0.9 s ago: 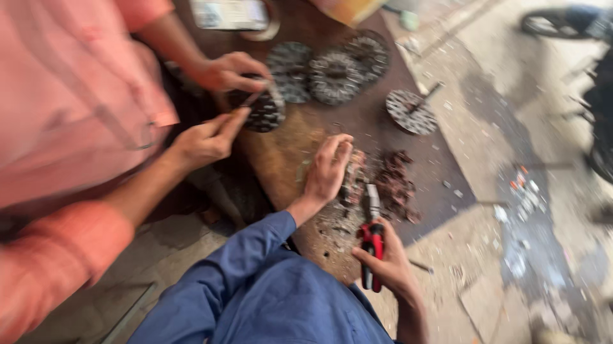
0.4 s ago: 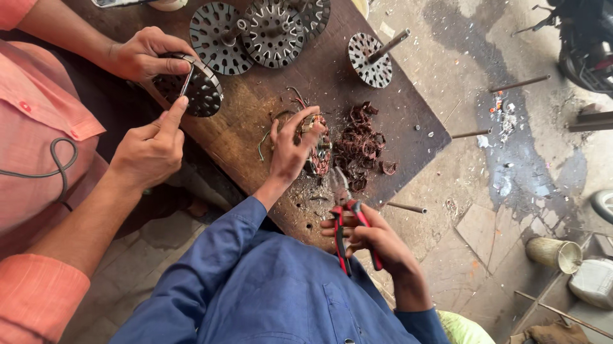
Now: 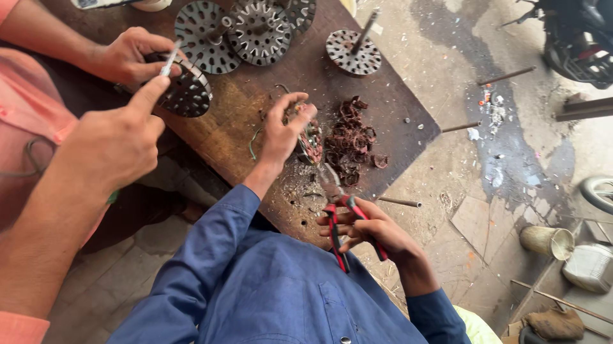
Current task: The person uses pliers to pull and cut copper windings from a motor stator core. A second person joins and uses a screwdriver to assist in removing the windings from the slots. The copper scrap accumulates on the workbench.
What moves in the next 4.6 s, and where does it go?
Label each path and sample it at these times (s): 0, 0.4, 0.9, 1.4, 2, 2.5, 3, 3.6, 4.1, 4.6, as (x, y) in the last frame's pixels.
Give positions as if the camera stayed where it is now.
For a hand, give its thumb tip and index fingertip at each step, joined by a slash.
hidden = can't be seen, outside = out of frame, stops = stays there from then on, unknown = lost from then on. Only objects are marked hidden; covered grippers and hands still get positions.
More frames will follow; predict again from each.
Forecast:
red and black pliers: (341, 203) (339, 193) (338, 192) (327, 190) (322, 184) (322, 186) (339, 194) (328, 190) (327, 193) (344, 190)
stator core with copper windings: (306, 137) (309, 132) (309, 129) (304, 123) (309, 118) (306, 117) (312, 123) (313, 126) (310, 130) (311, 134)
left hand: (310, 109)/(308, 97) (316, 94)/(313, 104) (314, 95)/(312, 102) (307, 94)/(303, 93) (304, 92)/(305, 91) (292, 91)/(298, 93) (300, 96)/(309, 95) (306, 98)/(313, 99) (306, 105)/(313, 96) (309, 110)/(309, 92)
right hand: (356, 229)/(332, 202) (350, 226)/(329, 192) (336, 210)/(331, 192) (321, 203)/(324, 180) (319, 202)/(298, 173) (310, 192)/(302, 177) (342, 199)/(309, 181) (319, 196)/(309, 186) (313, 204)/(317, 190) (331, 190)/(333, 175)

